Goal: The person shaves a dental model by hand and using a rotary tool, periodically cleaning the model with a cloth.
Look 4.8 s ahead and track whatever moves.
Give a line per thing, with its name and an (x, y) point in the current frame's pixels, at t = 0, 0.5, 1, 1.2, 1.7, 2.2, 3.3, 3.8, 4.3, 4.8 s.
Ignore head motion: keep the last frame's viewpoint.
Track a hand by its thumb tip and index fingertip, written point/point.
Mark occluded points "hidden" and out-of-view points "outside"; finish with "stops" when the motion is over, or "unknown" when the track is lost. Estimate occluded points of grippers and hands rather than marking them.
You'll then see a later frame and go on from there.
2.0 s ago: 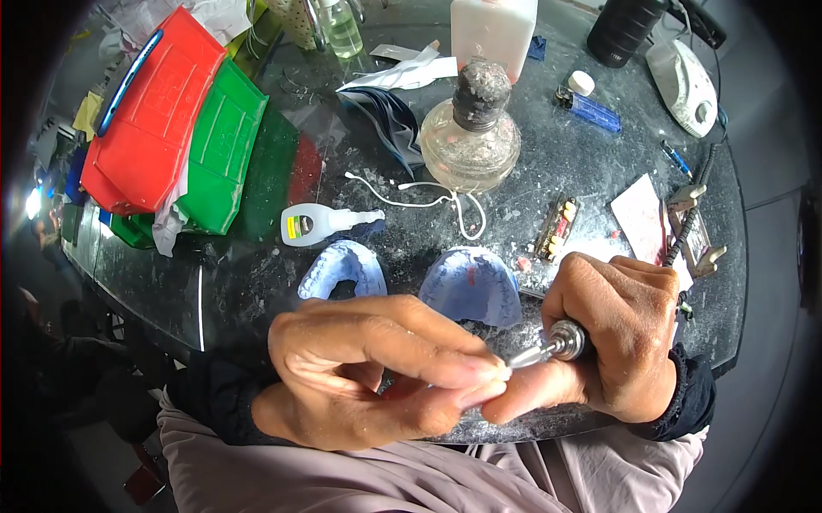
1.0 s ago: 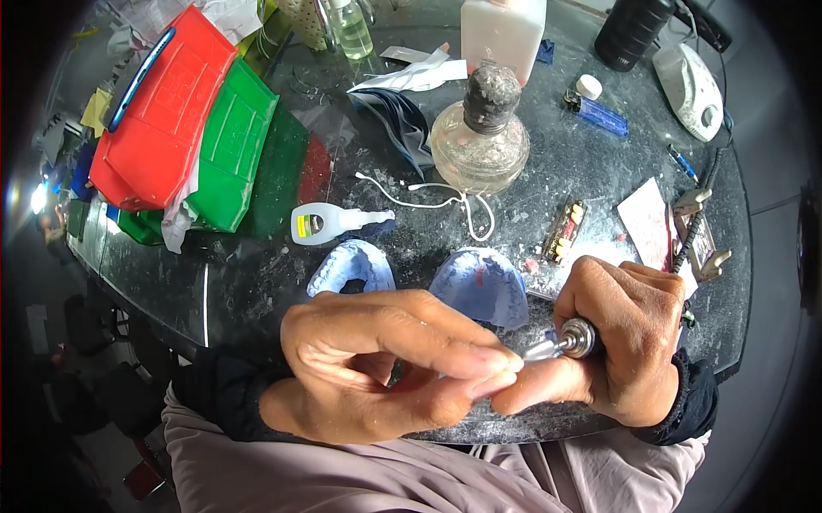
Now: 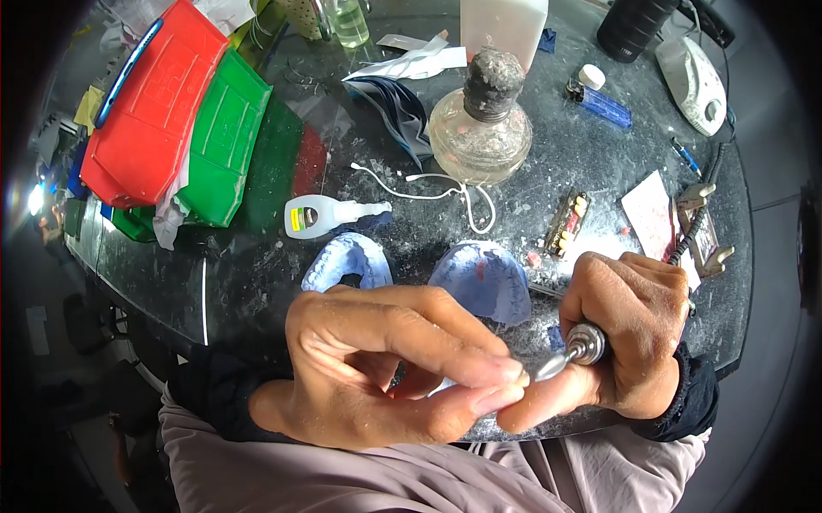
rotary handpiece with metal bur: (587, 342) (591, 347) (594, 329) (592, 346) (596, 360) (603, 348) (597, 301) hidden hidden hidden
small artificial tooth: (523, 380) (526, 383) (523, 379) (519, 379) (534, 403) (527, 381) hidden hidden hidden hidden
blue dental cast with full palate: (480, 281) (480, 281) (480, 281) (480, 281) (480, 281) (480, 281) (521, 271) (520, 259) (518, 243) (514, 218)
left hand: (488, 400)/(469, 390) (480, 418)/(497, 370) (493, 405)/(481, 381) (490, 408)/(470, 381) (494, 420)/(494, 401) (482, 397)/(481, 385) (495, 279)/(478, 246) (530, 238)/(497, 202) (525, 216)/(508, 176) (490, 251)/(461, 169)
right hand: (493, 436)/(589, 330) (500, 435)/(592, 333) (504, 429)/(595, 319) (511, 416)/(597, 327) (517, 404)/(598, 330) (515, 392)/(592, 314) (554, 271)/(543, 267) (499, 193)/(482, 187) (477, 164)/(456, 157) (594, 207)/(588, 198)

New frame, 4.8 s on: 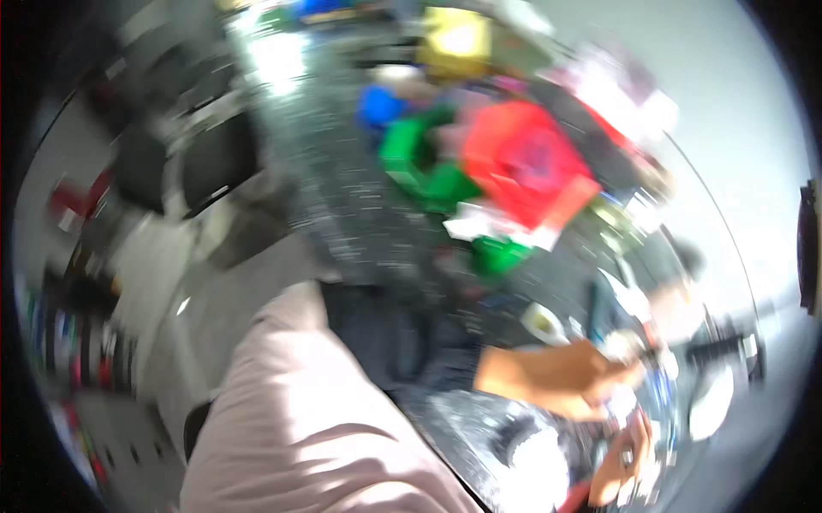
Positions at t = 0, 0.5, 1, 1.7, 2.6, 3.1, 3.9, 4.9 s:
blue dental cast with full palate: (622, 408) (583, 421) (583, 458) (582, 461) (581, 453) stops
left hand: (595, 413)/(621, 378) (565, 429)/(595, 404) (574, 457)/(584, 447) (562, 463)/(589, 450) (565, 470)/(577, 440) (568, 471)/(582, 446) (561, 474)/(582, 451) (557, 468)/(581, 444)
right hand: (625, 425)/(630, 419) (581, 464)/(598, 457) (557, 479)/(573, 484) (548, 479)/(570, 486) (558, 464)/(583, 464) (541, 485)/(580, 476) (546, 483)/(574, 478) (568, 473)/(585, 464)

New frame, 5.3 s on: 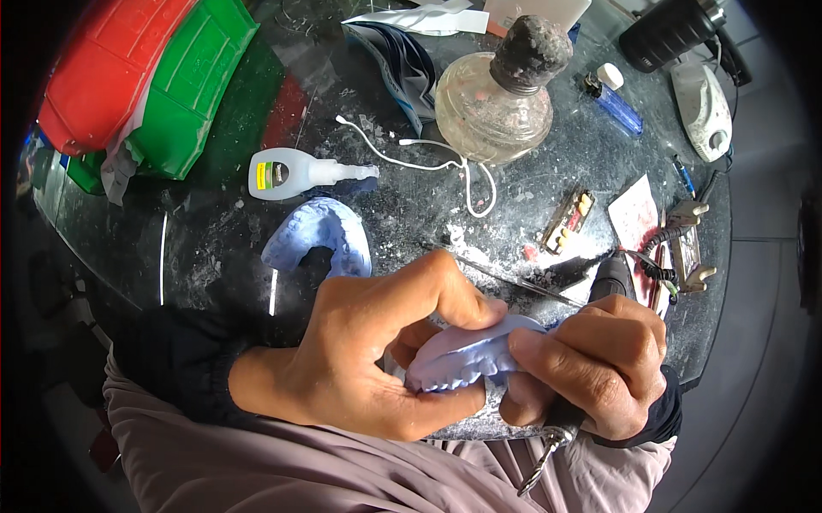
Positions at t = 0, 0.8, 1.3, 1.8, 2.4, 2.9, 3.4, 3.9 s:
rotary handpiece with metal bur: (584, 366) (570, 390) (566, 382) (561, 382) (558, 383) (562, 383) stops
blue dental cast with full palate: (475, 355) (469, 343) (463, 335) (457, 335) stops
left hand: (465, 381)/(466, 319) (452, 367)/(461, 308) (457, 351)/(450, 292) (447, 347)/(450, 303) (447, 351)/(451, 302) (444, 348)/(454, 302) (444, 358)/(454, 308) (448, 360)/(447, 308)
right hand: (481, 392)/(524, 346) (526, 335)/(517, 312) (506, 327)/(513, 297) (501, 335)/(508, 301) (506, 333)/(510, 302) (501, 339)/(512, 306) (516, 338)/(513, 317) (507, 340)/(509, 311)

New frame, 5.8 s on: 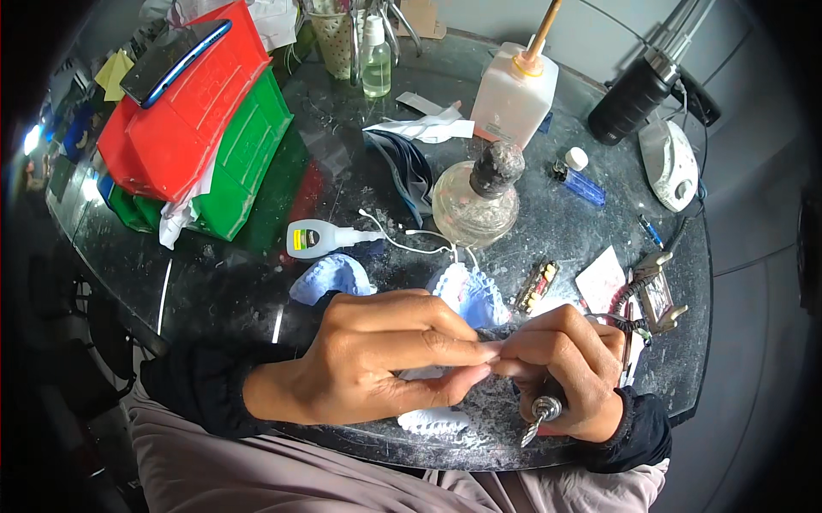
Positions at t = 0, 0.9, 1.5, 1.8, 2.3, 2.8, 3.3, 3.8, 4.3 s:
rotary handpiece with metal bur: (551, 398) (534, 367) (532, 376) (540, 370) (540, 382) (541, 385) (543, 400) (563, 355) (549, 348)
small artificial tooth: hidden (486, 380) (487, 386) (489, 392) (489, 400) (492, 403) hidden hidden hidden
blue dental cast with full palate: (469, 299) (469, 299) (469, 299) (469, 299) (469, 299) (469, 299) (469, 299) (463, 301) (458, 316)
left hand: (476, 375)/(487, 350) (483, 384)/(457, 374) (483, 393)/(461, 379) (478, 409)/(485, 372) (483, 409)/(469, 390) (482, 413)/(473, 390) (468, 351)/(469, 328) (454, 311)/(444, 264) (454, 317)/(433, 289)
right hand: (488, 367)/(510, 341) (461, 423)/(534, 360) (464, 431)/(536, 366) (470, 422)/(540, 365) (475, 426)/(551, 366) (479, 424)/(553, 363) (484, 360)/(493, 319) (525, 343)/(517, 301) (522, 316)/(520, 290)

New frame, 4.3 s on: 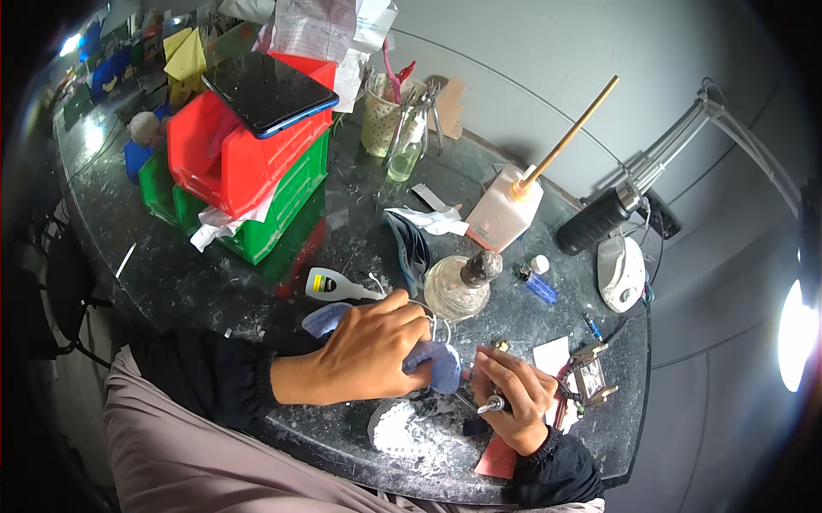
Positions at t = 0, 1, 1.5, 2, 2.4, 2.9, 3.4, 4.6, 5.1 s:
rotary handpiece with metal bur: (498, 400) (503, 419) (500, 424) (499, 418) (500, 416) (501, 413) (496, 427) (495, 428) (490, 422)
blue dental cast with full palate: (434, 366) (443, 389) (443, 403) (445, 405) (447, 407) (453, 409) (444, 395) (437, 391) (435, 391)
left hand: (427, 368)/(416, 343) (435, 402)/(427, 376) (441, 416)/(418, 390) (442, 423)/(420, 393) (444, 426)/(416, 396) (436, 408)/(422, 399) (441, 421)/(418, 387) (423, 401)/(416, 382) (418, 409)/(411, 380)
right hand: (478, 376)/(482, 354) (461, 412)/(467, 403) (455, 429)/(472, 411) (449, 431)/(464, 421) (449, 437)/(462, 424) (447, 438)/(458, 435) (455, 414)/(463, 396) (458, 402)/(463, 385) (447, 402)/(463, 383)

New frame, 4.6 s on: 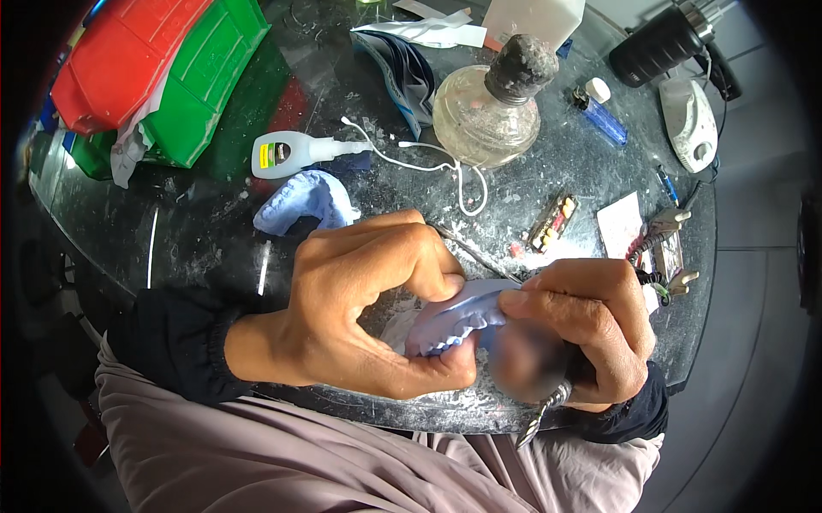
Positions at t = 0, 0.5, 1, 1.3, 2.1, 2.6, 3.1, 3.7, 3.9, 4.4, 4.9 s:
blue dental cast with full palate: (465, 318) (464, 316) (463, 326) (463, 326) (469, 307) (471, 317) (464, 318) (461, 317) (461, 316) (462, 314) (470, 352)
left hand: (449, 319)/(429, 294) (442, 332)/(420, 290) (445, 337)/(432, 293) (443, 336)/(428, 297) (454, 332)/(424, 291) (445, 330)/(427, 290) (430, 336)/(418, 291) (436, 341)/(415, 292) (438, 339)/(418, 291) (451, 345)/(420, 287) (479, 378)/(442, 322)
right hand: (506, 317)/(514, 293) (489, 319)/(514, 284) (499, 329)/(514, 293) (503, 323)/(515, 289) (515, 318)/(532, 265) (522, 313)/(531, 277) (519, 302)/(523, 284) (513, 302)/(521, 281) (513, 302)/(524, 277) (509, 306)/(525, 272) (485, 376)/(539, 351)

